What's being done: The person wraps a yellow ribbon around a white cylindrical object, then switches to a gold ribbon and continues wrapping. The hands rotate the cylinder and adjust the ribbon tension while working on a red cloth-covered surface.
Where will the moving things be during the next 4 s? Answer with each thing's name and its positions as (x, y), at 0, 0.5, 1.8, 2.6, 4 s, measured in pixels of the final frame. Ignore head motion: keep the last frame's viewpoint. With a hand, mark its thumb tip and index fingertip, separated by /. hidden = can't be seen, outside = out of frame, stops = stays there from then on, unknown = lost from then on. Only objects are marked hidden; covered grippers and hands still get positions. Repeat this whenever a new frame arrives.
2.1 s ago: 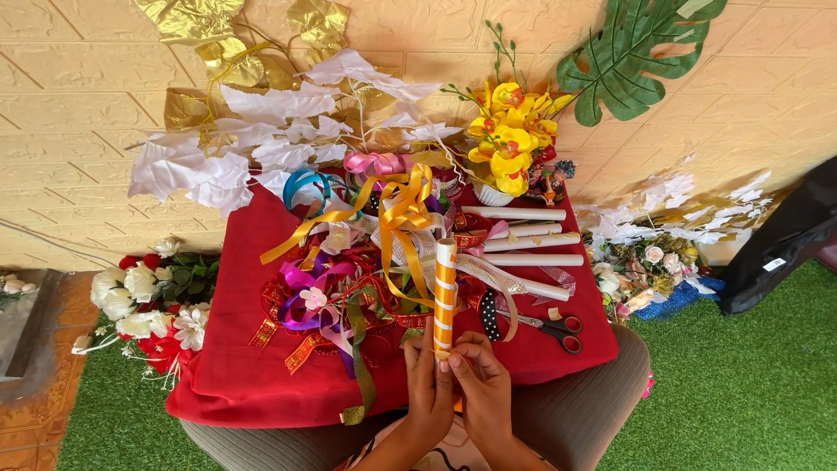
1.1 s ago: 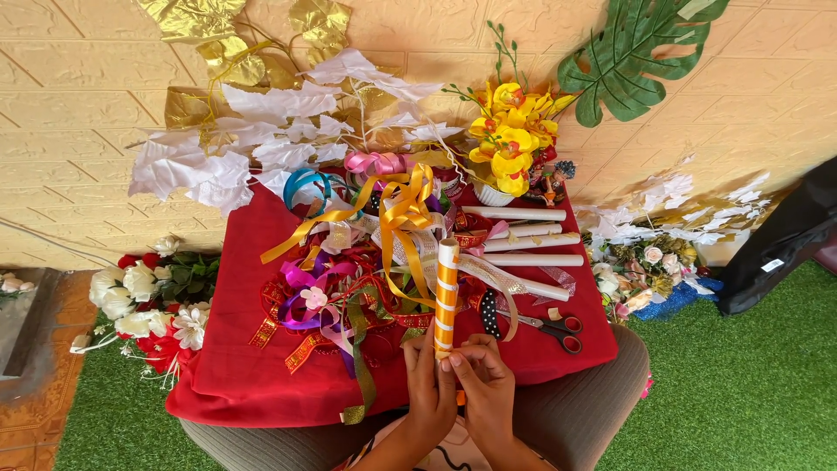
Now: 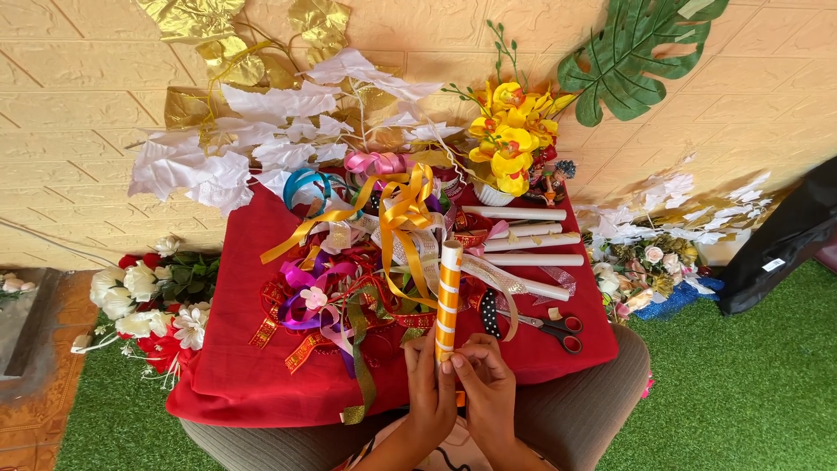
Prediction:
white paper tube with yellow spiral wrapping: (447, 302) (448, 302) (463, 312) (462, 317) (486, 311)
golden yellow satin ribbon: (445, 338) (445, 338) (457, 339) (456, 339) (477, 331)
left hand: (443, 362)/(434, 322) (443, 362)/(434, 323) (454, 358)/(451, 327) (447, 350)/(455, 332) (469, 376)/(458, 346)
right hand: (454, 358)/(454, 356) (453, 355)/(459, 354) (456, 357)/(448, 344) (457, 356)/(445, 342) (479, 355)/(472, 335)

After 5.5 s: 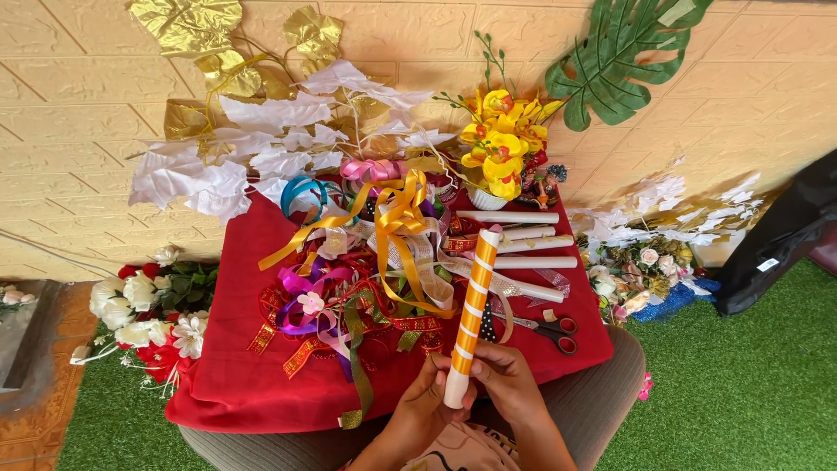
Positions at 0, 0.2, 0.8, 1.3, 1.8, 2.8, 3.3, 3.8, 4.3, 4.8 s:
white paper tube with yellow spiral wrapping: (472, 318) (475, 318) (461, 310) (455, 310) (448, 311) (470, 277) (471, 282) (458, 286) (475, 296) (467, 291)
golden yellow satin ribbon: (466, 344) (468, 344) (452, 345) (445, 345) (439, 346) (455, 316) (458, 320) (447, 333) (460, 343) (455, 338)
left hand: (441, 373)/(458, 370) (444, 368)/(460, 369) (448, 369)/(446, 364) (429, 358)/(448, 341) (412, 352)/(431, 332) (444, 340)/(454, 354) (443, 341)/(451, 368) (425, 353)/(455, 377) (444, 365)/(464, 387) (444, 366)/(451, 374)
right hand: (474, 365)/(462, 347) (475, 364)/(465, 346) (457, 367)/(454, 353) (453, 360)/(454, 355) (444, 366)/(442, 358) (456, 337)/(451, 331) (458, 345)/(451, 333) (462, 350)/(460, 355) (466, 351)/(469, 339) (474, 355)/(453, 344)

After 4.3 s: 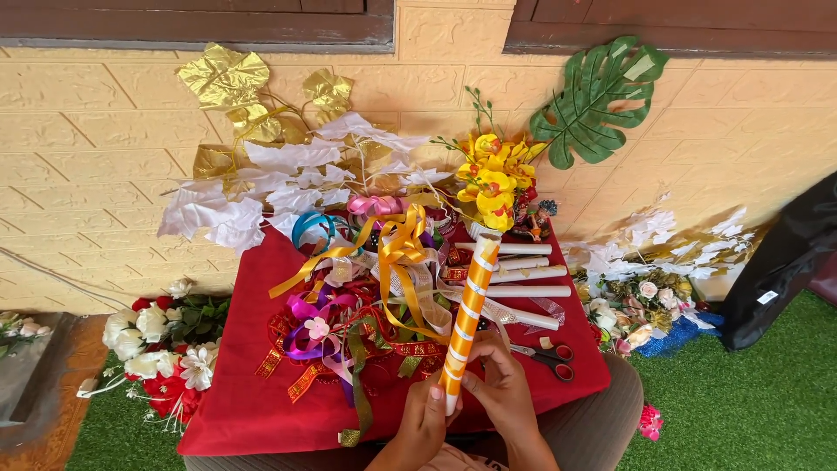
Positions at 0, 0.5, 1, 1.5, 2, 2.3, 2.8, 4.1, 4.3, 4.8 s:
white paper tube with yellow spiral wrapping: (468, 318) (461, 313) (447, 308) (486, 293) (444, 410) (436, 413) (421, 403) (417, 419) stops
golden yellow satin ribbon: (455, 362) (450, 358) (445, 352) (511, 339) (481, 395) (472, 399) (467, 382) (466, 419) (458, 427) (463, 407)
left hand: (439, 382)/(460, 407) (440, 384)/(448, 395) (438, 384)/(448, 371) (416, 372)/(410, 373) (474, 392)/(467, 371) (470, 414)/(470, 373) (456, 398)/(454, 370) (445, 420)/(452, 396) (445, 420)/(454, 390) (440, 415)/(444, 387)
right hand: (460, 370)/(464, 359) (468, 372)/(449, 364) (442, 377)/(441, 365) (520, 345)/(520, 322) (493, 396)/(477, 386) (487, 396)/(476, 389) (480, 387)/(477, 383) (470, 398)/(456, 427) (462, 409)/(469, 412) (470, 431)/(463, 430)

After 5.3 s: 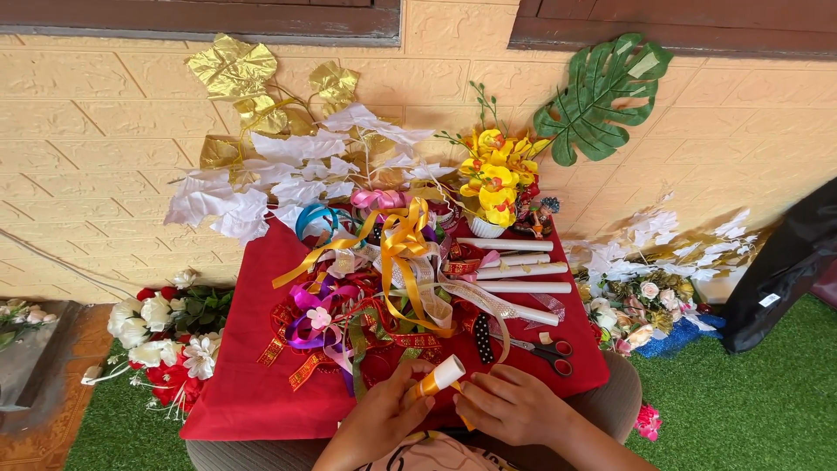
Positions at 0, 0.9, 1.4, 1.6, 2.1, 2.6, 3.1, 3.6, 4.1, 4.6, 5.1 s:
white paper tube with yellow spiral wrapping: (408, 398) (406, 394) (402, 413) (401, 415) (403, 420) (402, 419) (403, 416) (398, 409) (399, 407) (401, 401) (403, 399)
golden yellow satin ribbon: (458, 392) (458, 393) (497, 415) (486, 384) (467, 350) (461, 353) (467, 354) (468, 373) (469, 382) (470, 377) (472, 386)
left hand: (433, 399)/(436, 377) (431, 393)/(433, 368) (441, 403)/(441, 378) (439, 406)/(442, 382) (444, 414)/(444, 385) (442, 413)/(443, 386) (441, 408)/(452, 369) (432, 403)/(449, 366) (433, 403)/(447, 354) (429, 395)/(440, 355) (430, 393)/(441, 350)
right hand: (464, 408)/(457, 402) (483, 426)/(464, 409) (466, 402)/(463, 389) (462, 378)/(460, 365) (457, 358)/(458, 355) (450, 362)/(482, 366) (452, 362)/(455, 367) (460, 368)/(461, 373) (467, 378)/(465, 380) (482, 375)/(473, 375) (479, 399)/(471, 386)

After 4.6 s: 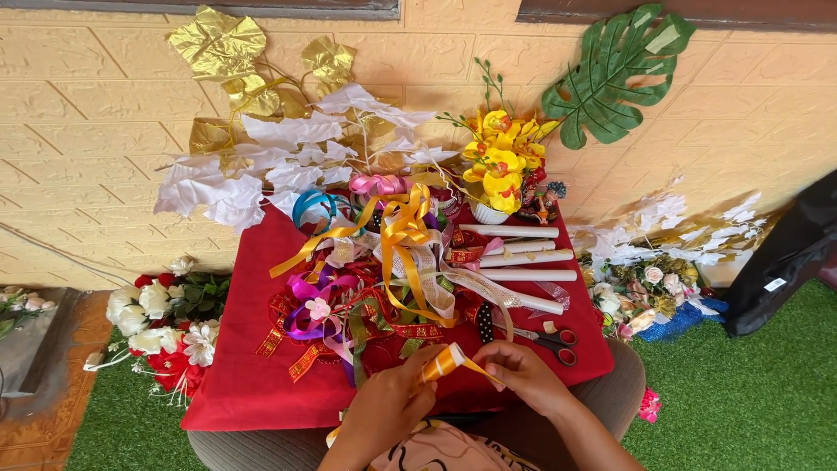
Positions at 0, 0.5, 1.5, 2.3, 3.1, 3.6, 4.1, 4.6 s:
left hand: (430, 388)/(442, 347) (432, 385)/(443, 341) (435, 382)/(443, 333) (441, 380)/(443, 334) (434, 377)/(438, 322) (447, 388)/(460, 341) (446, 390)/(462, 347) (437, 384)/(449, 335)
right hand: (484, 365)/(475, 364) (481, 390)/(473, 376) (495, 375)/(495, 384) (499, 361)/(495, 364) (489, 379)/(490, 384) (485, 376)/(479, 379) (474, 351)/(468, 354) (478, 366)/(472, 373)

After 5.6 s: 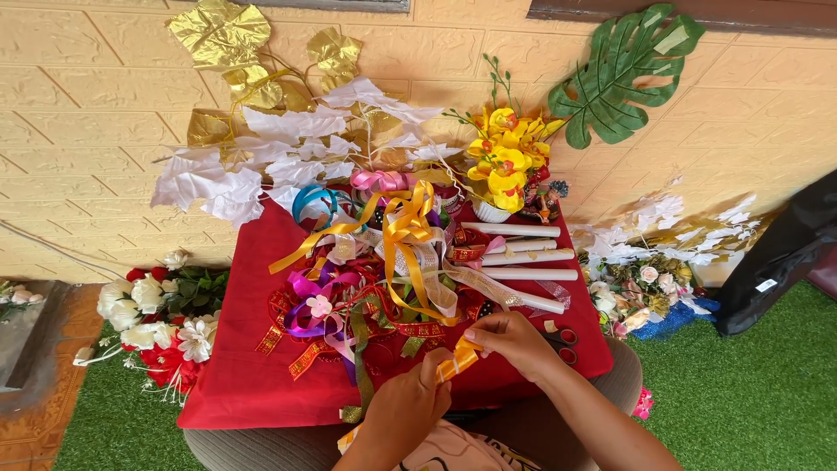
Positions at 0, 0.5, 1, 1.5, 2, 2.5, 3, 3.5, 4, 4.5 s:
white paper tube with yellow spiral wrapping: (412, 394) (413, 396) (420, 392) (423, 396) (426, 393) (431, 400) (439, 382) (440, 377) (445, 377) (447, 377)
golden yellow satin ribbon: (466, 351) (462, 354) (461, 364) (460, 369) (463, 367) (477, 385) (468, 362) stops
left hand: (448, 386)/(444, 359) (446, 388)/(456, 348) (450, 384)/(462, 352) (446, 382)/(459, 357) (455, 389)/(460, 348) (460, 399)/(473, 368) (459, 383)/(462, 345) (450, 375)/(459, 340) stops
right hand: (466, 334)/(462, 340) (467, 328)/(452, 338) (474, 357)/(461, 349) (475, 349)/(466, 350) (480, 360)/(473, 353) (492, 371)/(481, 361) (483, 369)/(484, 360) (489, 361)/(477, 361) (480, 359)/(479, 361) (477, 358)/(482, 361)

